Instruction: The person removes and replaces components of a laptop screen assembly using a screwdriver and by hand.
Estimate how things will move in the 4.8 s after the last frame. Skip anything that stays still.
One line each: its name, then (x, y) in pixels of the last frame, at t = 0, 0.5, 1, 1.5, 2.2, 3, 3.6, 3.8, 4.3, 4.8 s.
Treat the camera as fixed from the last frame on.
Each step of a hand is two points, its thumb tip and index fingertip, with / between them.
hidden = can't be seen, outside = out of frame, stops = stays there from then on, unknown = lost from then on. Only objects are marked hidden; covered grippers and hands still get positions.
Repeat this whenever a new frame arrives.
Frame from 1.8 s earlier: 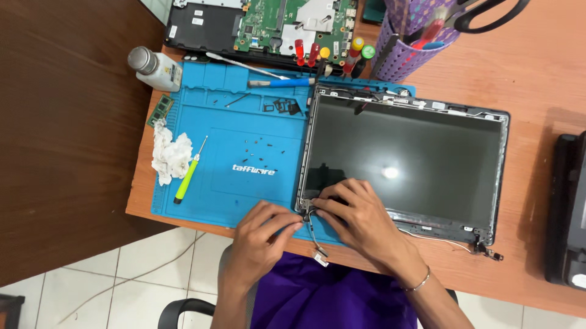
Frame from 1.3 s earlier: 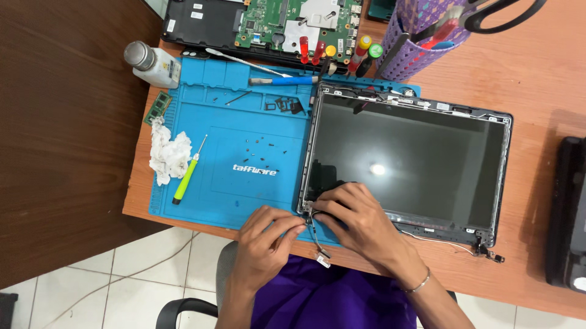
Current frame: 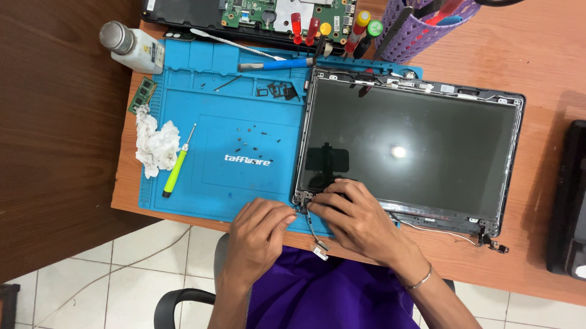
green-handled screwdriver: (177, 167) (177, 167) (177, 167) (177, 167) (177, 167) (252, 199) (263, 201) (263, 195) (269, 194) hidden
left hand: (291, 216)/(289, 214) (288, 220)/(291, 215) (300, 221)/(293, 214) (302, 220)/(296, 214) (264, 193)/(259, 184) (231, 207)/(238, 196) (237, 219)/(255, 201) (238, 213)/(256, 192) (248, 214)/(272, 194) (278, 214)/(289, 201)
right hand: (326, 220)/(310, 203) (322, 218)/(309, 198) (318, 217)/(309, 197) (319, 216)/(311, 196) (326, 223)/(308, 198) (331, 229)/(304, 204) (325, 218)/(307, 203) (322, 214)/(306, 197) (320, 209)/(306, 191) (317, 210)/(310, 192)

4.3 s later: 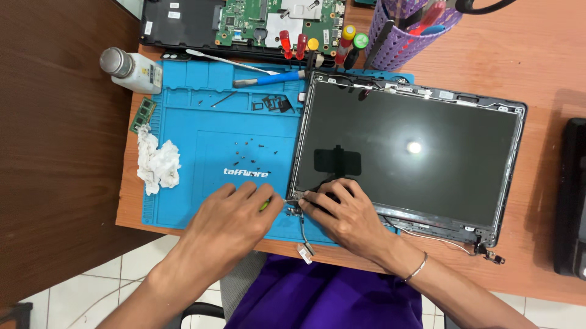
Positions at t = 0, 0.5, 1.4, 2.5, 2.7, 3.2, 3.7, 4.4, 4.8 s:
left hand: (247, 225)/(269, 206) (275, 225)/(284, 212) (294, 212)/(296, 204) (294, 216)/(297, 207) (290, 215)/(297, 205) (288, 211)/(292, 206) (275, 219)/(286, 206) (284, 217)/(291, 208) (281, 214)/(286, 206)
right hand: (318, 217)/(303, 201) (315, 219)/(308, 201) (315, 222)/(312, 210) (319, 225)/(316, 212) (316, 222)/(313, 207) (316, 222)/(310, 205) (316, 224)/(312, 211) (318, 227)/(315, 216) (316, 225)/(314, 212)

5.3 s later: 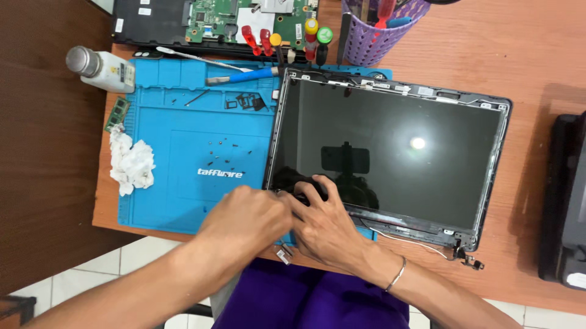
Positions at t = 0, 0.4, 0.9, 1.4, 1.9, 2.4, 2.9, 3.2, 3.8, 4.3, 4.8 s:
left hand: (258, 224)/(260, 222) (258, 220)/(262, 214) (240, 228)/(252, 221) (239, 228)/(250, 221) (236, 228)/(254, 206) (236, 224)/(241, 213) (234, 228)/(241, 213) (237, 227)/(250, 209) (251, 217)/(258, 204) (259, 215)/(260, 208) (266, 218)/(267, 208)
right hand: (299, 233)/(292, 217) (301, 231)/(291, 216) (303, 230)/(289, 214) (305, 232)/(289, 214) (306, 230)/(289, 212) (309, 226)/(280, 207) (306, 224)/(279, 206) (307, 225)/(282, 207) (302, 233)/(286, 210) (306, 232)/(290, 209) (300, 234)/(291, 210)

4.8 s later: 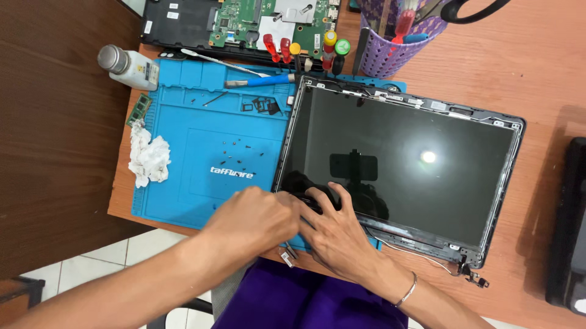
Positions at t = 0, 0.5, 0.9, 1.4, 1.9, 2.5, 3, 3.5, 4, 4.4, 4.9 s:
laptop screen assembly: (399, 169) (396, 168) (394, 169) (395, 168) (396, 168) (397, 166) (396, 169) (397, 168) (389, 167) stops
left hand: (271, 220)/(272, 210) (270, 214)/(272, 208) (264, 209)/(264, 209) (253, 216)/(257, 208) (262, 213)/(260, 210) (258, 212)/(257, 208) (254, 216)/(255, 210) (251, 215)/(256, 206) (248, 217)/(233, 215) (244, 218)/(230, 217) (240, 215)/(235, 216)
right hand: (303, 238)/(296, 214) (311, 235)/(297, 217) (307, 228)/(294, 214) (311, 223)/(295, 206) (305, 214)/(290, 201) (300, 210)/(289, 200) (300, 213)/(287, 200) (302, 211)/(285, 200) (307, 209)/(278, 202) (309, 210)/(278, 203) (311, 212)/(280, 204)

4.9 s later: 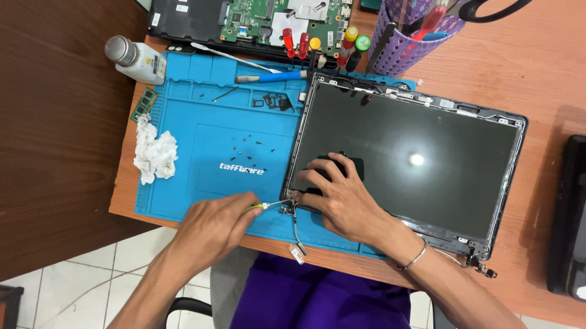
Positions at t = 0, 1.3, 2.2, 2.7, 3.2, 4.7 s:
green-handled screwdriver: (258, 207) (261, 213) (269, 209) (270, 206) hidden hidden
left hand: (257, 209)/(250, 211) (260, 220)/(254, 221) (264, 218)/(257, 215) (260, 219)/(256, 216) (271, 229)/(277, 213) (274, 219)/(280, 212)
right hand: (326, 207)/(296, 199) (325, 208)/(296, 199) (302, 209)/(299, 198) (313, 219)/(299, 200) (325, 226)/(310, 209) (319, 227)/(313, 218)

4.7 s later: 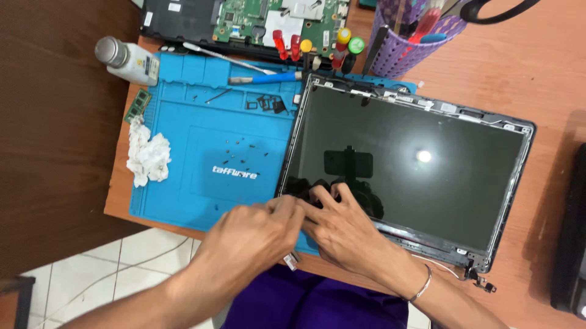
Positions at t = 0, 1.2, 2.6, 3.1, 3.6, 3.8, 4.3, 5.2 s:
left hand: (265, 226)/(271, 219) (263, 225)/(267, 220) (271, 235)/(276, 220) (276, 228)/(273, 231) (277, 227)/(275, 230) (271, 226)/(273, 225) (277, 224)/(277, 227) (272, 224)/(272, 227)
right hand: (313, 232)/(308, 223) (315, 232)/(307, 220) (320, 235)/(316, 229) (316, 231)/(313, 224) (316, 230)/(315, 223) (318, 231)/(316, 224) (319, 233)/(316, 227) (317, 232)/(324, 226)

